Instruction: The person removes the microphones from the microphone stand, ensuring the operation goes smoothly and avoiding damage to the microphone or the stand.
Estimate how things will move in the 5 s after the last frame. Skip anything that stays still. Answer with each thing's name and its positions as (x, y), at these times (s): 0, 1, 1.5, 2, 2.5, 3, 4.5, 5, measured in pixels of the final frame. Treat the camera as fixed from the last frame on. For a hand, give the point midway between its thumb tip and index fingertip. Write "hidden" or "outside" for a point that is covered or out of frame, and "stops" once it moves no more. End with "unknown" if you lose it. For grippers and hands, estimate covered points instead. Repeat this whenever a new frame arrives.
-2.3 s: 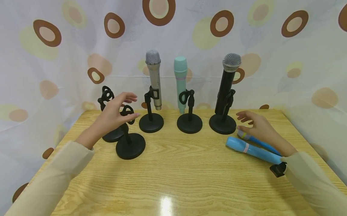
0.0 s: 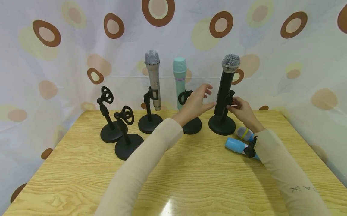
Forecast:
black microphone with silver mesh head: (225, 85) (224, 85) (221, 84) (220, 84) (218, 82) (216, 82) (211, 81) (212, 82)
left hand: (216, 96) (225, 89) (224, 87) (223, 85) (221, 82) (221, 82) (217, 80) (217, 80)

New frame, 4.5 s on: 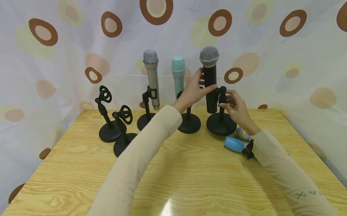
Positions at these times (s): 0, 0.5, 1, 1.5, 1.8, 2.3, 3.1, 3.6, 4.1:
black microphone with silver mesh head: (210, 80) (211, 81) (211, 79) (212, 79) (213, 78) (213, 77) (210, 74) (209, 72) (208, 71)
left hand: (215, 79) (215, 79) (216, 78) (217, 78) (218, 77) (218, 76) (216, 73) (215, 71) (214, 70)

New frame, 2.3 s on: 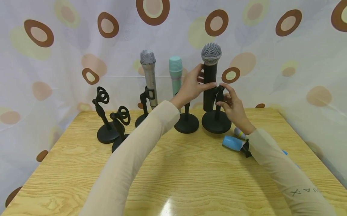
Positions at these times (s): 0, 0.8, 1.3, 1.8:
black microphone with silver mesh head: (210, 77) (207, 74) (206, 72) (205, 71)
left hand: (215, 76) (213, 73) (212, 71) (211, 70)

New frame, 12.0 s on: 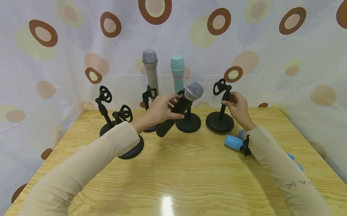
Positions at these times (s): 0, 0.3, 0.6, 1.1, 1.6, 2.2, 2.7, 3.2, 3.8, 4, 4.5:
black microphone with silver mesh head: hidden (173, 123) (171, 133) (173, 140) (176, 145) (177, 147) (178, 147) (178, 146) (178, 146) (178, 145) (177, 141)

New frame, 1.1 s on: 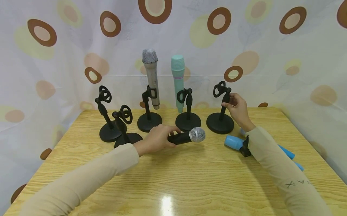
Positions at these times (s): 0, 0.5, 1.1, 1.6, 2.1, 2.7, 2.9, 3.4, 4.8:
black microphone with silver mesh head: (173, 140) (176, 145) (177, 147) (178, 147) (178, 146) (178, 146) (178, 145) (177, 141) (176, 134)
left hand: (183, 139) (185, 144) (188, 147) (188, 147) (188, 147) (187, 145) (187, 143) (188, 135) (181, 84)
right hand: (226, 101) (226, 101) (226, 101) (227, 101) (230, 99) (234, 92) (231, 91) (215, 94) (194, 100)

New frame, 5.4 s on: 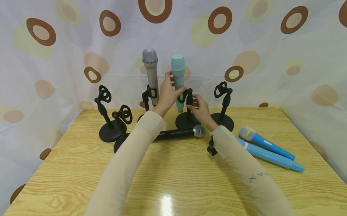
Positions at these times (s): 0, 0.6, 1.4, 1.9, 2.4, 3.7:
mint green microphone: (179, 82) (179, 82) (181, 80) (182, 77) (182, 76) (181, 65)
left hand: (184, 80) (184, 78) (187, 76) (188, 74) (188, 73) (186, 61)

